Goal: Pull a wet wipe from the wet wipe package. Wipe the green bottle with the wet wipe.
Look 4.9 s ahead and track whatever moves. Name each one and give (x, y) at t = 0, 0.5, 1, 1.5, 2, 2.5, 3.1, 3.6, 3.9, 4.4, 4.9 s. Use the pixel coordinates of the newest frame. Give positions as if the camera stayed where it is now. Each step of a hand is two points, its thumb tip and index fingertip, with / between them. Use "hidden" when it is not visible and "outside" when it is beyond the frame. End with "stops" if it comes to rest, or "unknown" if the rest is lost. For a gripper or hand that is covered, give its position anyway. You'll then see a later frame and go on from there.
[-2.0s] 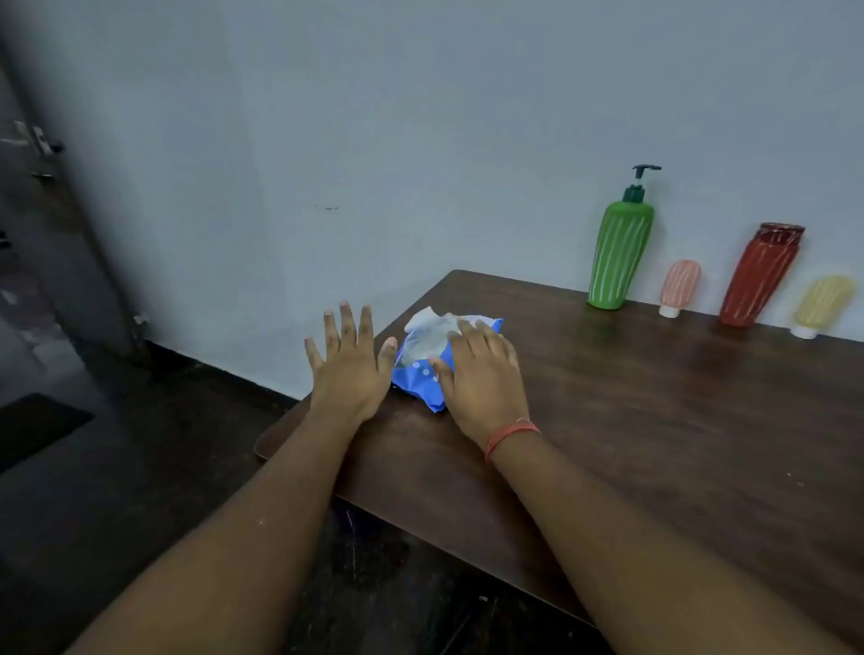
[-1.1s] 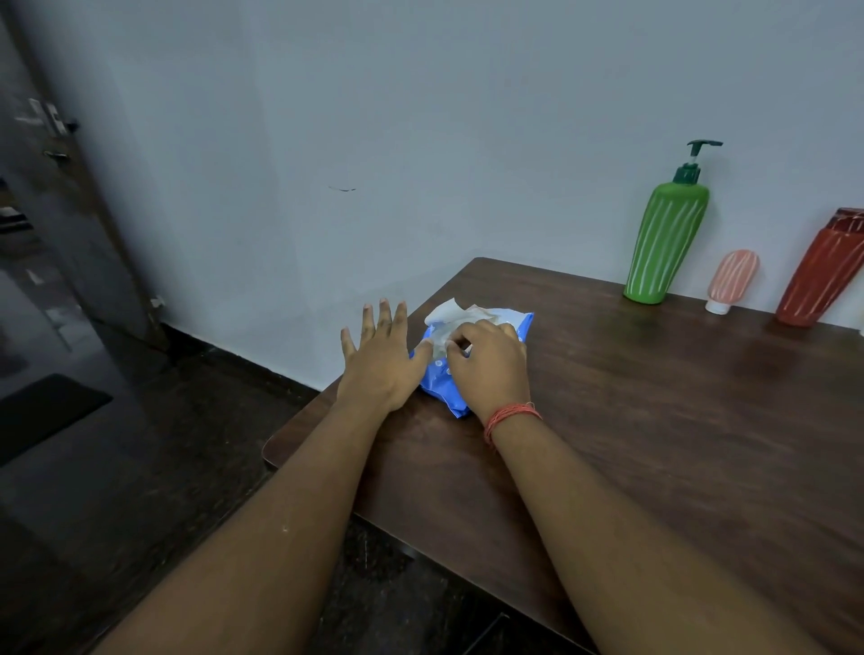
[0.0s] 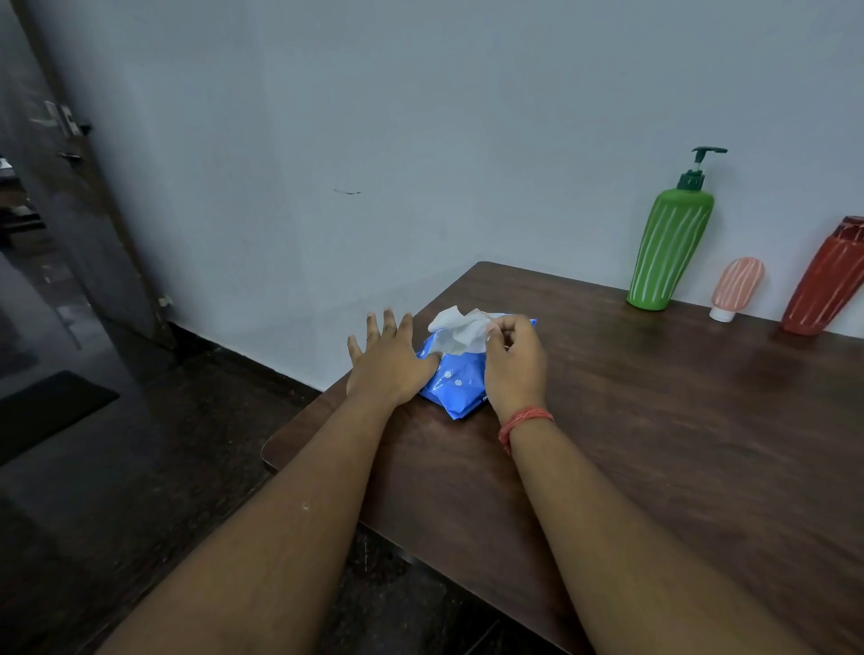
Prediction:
white wet wipe: (470, 331) (538, 340) (606, 400) (724, 487) (788, 442) (774, 400) (789, 409) (793, 420) (813, 401) (818, 402) (833, 405)
green pump bottle: (670, 244) (670, 244) (670, 244) (670, 244) (670, 244) (670, 244) (670, 244) (670, 244) (670, 244) (664, 241) (701, 267)
left hand: (434, 349)/(405, 311) (435, 345)/(399, 308) (455, 374)/(407, 326) (689, 416)/(658, 386) (771, 412)/(769, 398) (741, 384)/(740, 351) (759, 372)/(765, 343) (737, 352)/(723, 326) (676, 313)/(637, 291) (671, 299)/(636, 273) (717, 329)/(688, 304)
right hand: (496, 329)/(489, 334) (581, 344)/(577, 339) (639, 390)/(640, 392) (767, 439)/(773, 437) outside/(843, 389) (819, 407)/(851, 365) (829, 401)/(834, 398) (810, 406)/(803, 400) (828, 402)/(835, 381) (828, 409)/outside (842, 414)/outside

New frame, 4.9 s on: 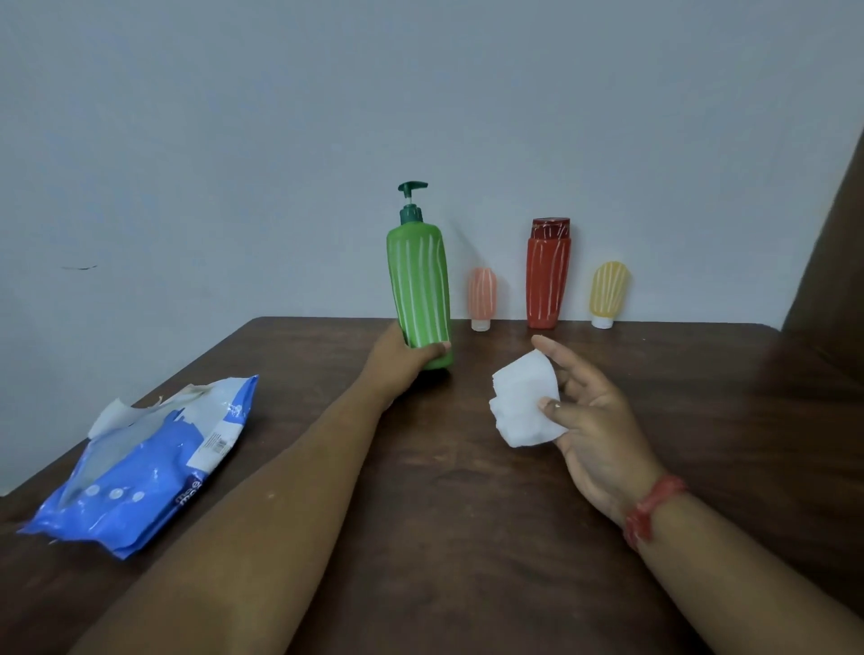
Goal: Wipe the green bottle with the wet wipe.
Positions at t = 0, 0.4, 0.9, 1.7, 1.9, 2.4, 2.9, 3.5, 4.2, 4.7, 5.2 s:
white wet wipe: (525, 401) (520, 404) (554, 378) (617, 347) (649, 330) (657, 327) (668, 320) (642, 343) (664, 344) (684, 337) (626, 289)
green pump bottle: (420, 286) (443, 355) (489, 364) (546, 377) (560, 384) (562, 389) (575, 394) (548, 386) (562, 402) (555, 400) (563, 406)
left hand: (449, 344)/(427, 324) (475, 439)/(453, 394) (496, 454)/(476, 412) (521, 464)/(486, 442) (523, 472)/(485, 443) (526, 476)/(498, 431) (528, 478)/(500, 430) (519, 470)/(494, 427) (520, 497)/(519, 411) stops
right hand: (537, 406)/(533, 341) (526, 405)/(526, 357) (568, 347)/(571, 346) (614, 353)/(613, 328) (649, 333)/(649, 311) (661, 332)/(654, 302) (688, 323)/(673, 295) (639, 344)/(633, 315) (638, 336)/(617, 297) (643, 324)/(615, 307) (661, 337)/(627, 284)

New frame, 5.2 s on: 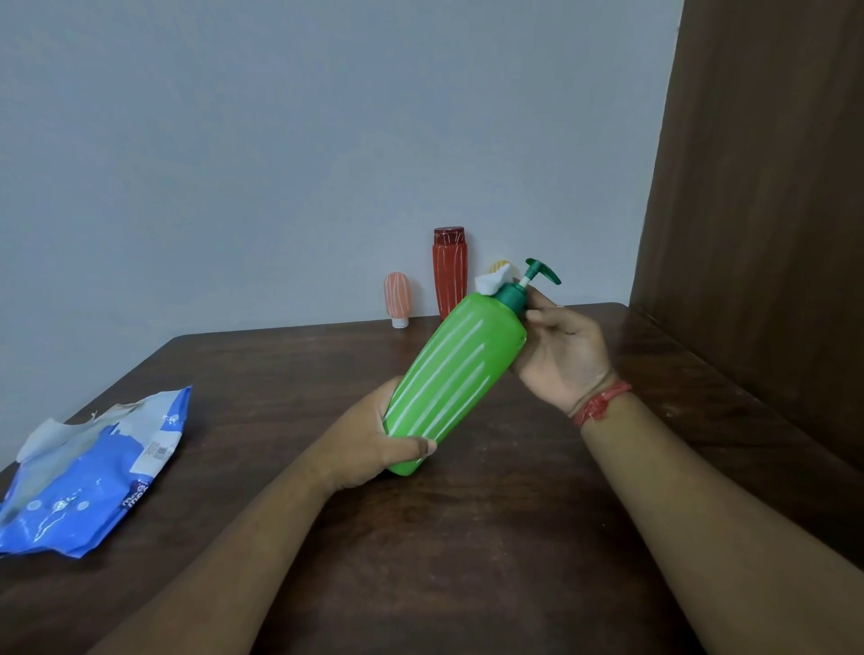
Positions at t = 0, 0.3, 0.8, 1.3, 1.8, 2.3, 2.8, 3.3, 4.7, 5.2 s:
white wet wipe: (494, 280) (497, 284) (500, 291) (533, 307) (445, 339) (452, 348) (478, 315) (453, 312) (444, 319) (456, 307)
green pump bottle: (458, 370) (458, 369) (458, 368) (451, 365) (417, 356) (425, 355) (447, 356) (448, 364) (440, 371) (437, 370)
left hand: (435, 447)/(433, 385) (437, 445)/(433, 386) (437, 444)/(433, 387) (438, 439)/(428, 382) (422, 419)/(403, 374) (425, 421)/(405, 376) (437, 429)/(419, 370) (440, 434)/(424, 375) (431, 441)/(417, 386) (428, 438)/(415, 384)
right hand: (518, 311)/(496, 276) (514, 294)/(495, 288) (515, 295)/(496, 295) (502, 293)/(505, 302) (433, 358)/(447, 333) (463, 343)/(451, 322) (495, 322)/(479, 297) (480, 330)/(456, 307) (464, 338)/(441, 315) (484, 329)/(461, 301)

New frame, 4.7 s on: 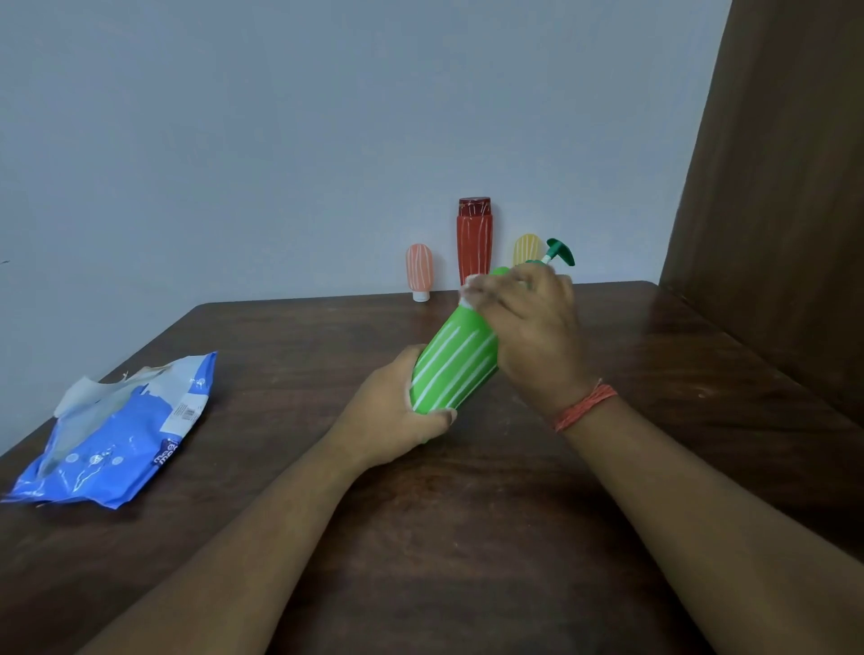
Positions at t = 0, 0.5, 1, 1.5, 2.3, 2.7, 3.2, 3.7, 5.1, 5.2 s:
white wet wipe: (471, 289) (483, 278) (475, 300) (479, 303) (496, 315) (483, 337) (509, 311) (475, 340) (458, 309) (432, 332)
green pump bottle: (464, 343) (462, 341) (453, 337) (448, 334) (444, 330) (441, 327) (450, 329) (436, 328) (453, 337) (459, 330)
left hand: (454, 413)/(441, 357) (451, 409)/(438, 356) (445, 403)/(430, 356) (446, 401)/(428, 356) (443, 399)/(426, 351) (442, 398)/(424, 349) (447, 404)/(432, 354) (441, 397)/(421, 350) (448, 403)/(431, 361) (445, 406)/(430, 361)
right hand: (491, 309)/(468, 285) (512, 301)/(489, 271) (491, 311)/(478, 292) (484, 314)/(475, 294) (499, 312)/(498, 304) (482, 322)/(488, 318) (508, 293)/(517, 288) (467, 323)/(480, 325) (474, 322)/(458, 309) (460, 349)/(437, 333)

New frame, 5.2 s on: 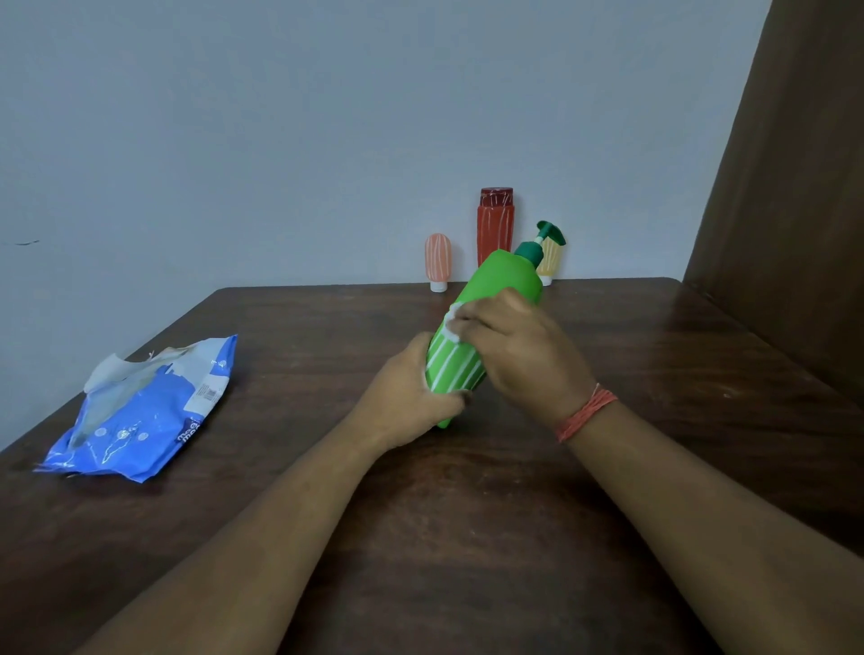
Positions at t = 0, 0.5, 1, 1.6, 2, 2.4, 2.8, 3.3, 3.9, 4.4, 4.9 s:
white wet wipe: (452, 321) (465, 307) (462, 314) (466, 306) (465, 318) (445, 345) (464, 324) (455, 334) (457, 337) (508, 305) (495, 332)
green pump bottle: (479, 320) (479, 330) (473, 326) (478, 329) (470, 325) (470, 316) (460, 320) (447, 309) (445, 309) (451, 317) (453, 317)
left hand: (463, 396)/(450, 350) (472, 399)/(458, 351) (469, 393)/(448, 355) (474, 397)/(453, 354) (466, 390)/(444, 353) (461, 386)/(440, 351) (461, 387)/(442, 352) (450, 377)/(436, 342) (450, 378)/(439, 343) (453, 389)/(441, 348) (448, 387)/(439, 350)
right hand: (481, 339)/(458, 322) (494, 332)/(467, 309) (490, 335)/(468, 313) (494, 328)/(469, 310) (481, 329)/(469, 315) (463, 357)/(450, 348) (480, 332)/(472, 329) (476, 342)/(464, 335) (470, 342)/(463, 336) (501, 303)/(498, 297) (488, 316)/(495, 314)

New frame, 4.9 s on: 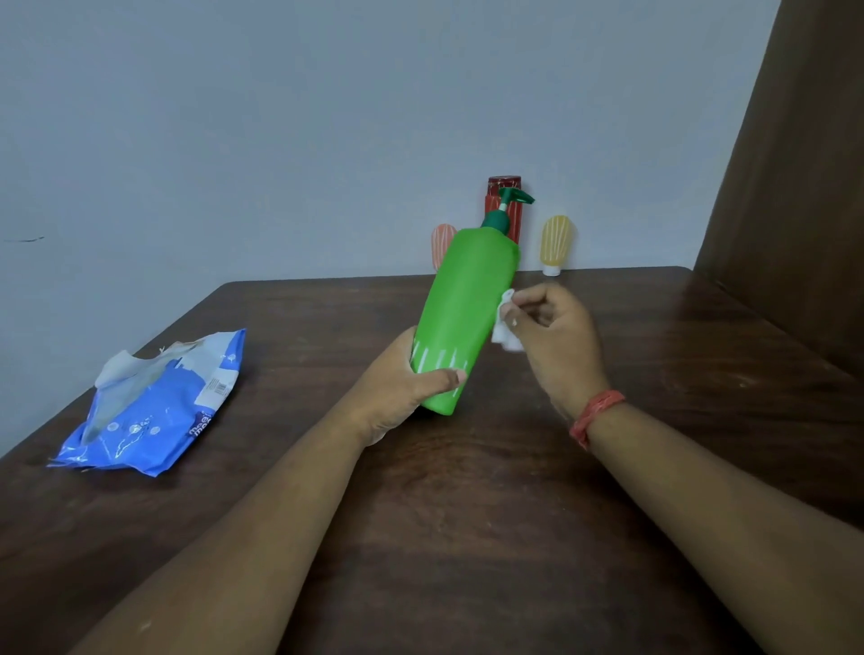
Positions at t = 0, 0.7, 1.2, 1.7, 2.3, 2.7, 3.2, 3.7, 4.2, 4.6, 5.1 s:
white wet wipe: (508, 323) (477, 346) (480, 327) (457, 348) (468, 333) (453, 354) (441, 341) (456, 343) (449, 352) (439, 377) (458, 352)
green pump bottle: (464, 308) (459, 307) (453, 302) (430, 289) (437, 298) (433, 299) (446, 305) (447, 300) (437, 308) (426, 302) (425, 298)
left hand: (461, 378)/(450, 341) (466, 374)/(447, 342) (454, 333)/(444, 329) (392, 305)/(445, 313) (398, 311)/(451, 321) (395, 313)/(450, 325) (408, 315)/(462, 333) (412, 315)/(457, 324) (408, 316)/(455, 324) (376, 307)/(442, 319) (391, 307)/(449, 315)
right hand: (501, 306)/(508, 304) (470, 341)/(474, 340) (475, 326)/(476, 324) (452, 346)/(458, 344) (459, 333)/(463, 332) (450, 353)/(453, 350) (452, 346)/(447, 340) (455, 341)/(450, 333) (445, 353)/(446, 349) (436, 376)/(439, 370) (453, 342)/(455, 344)

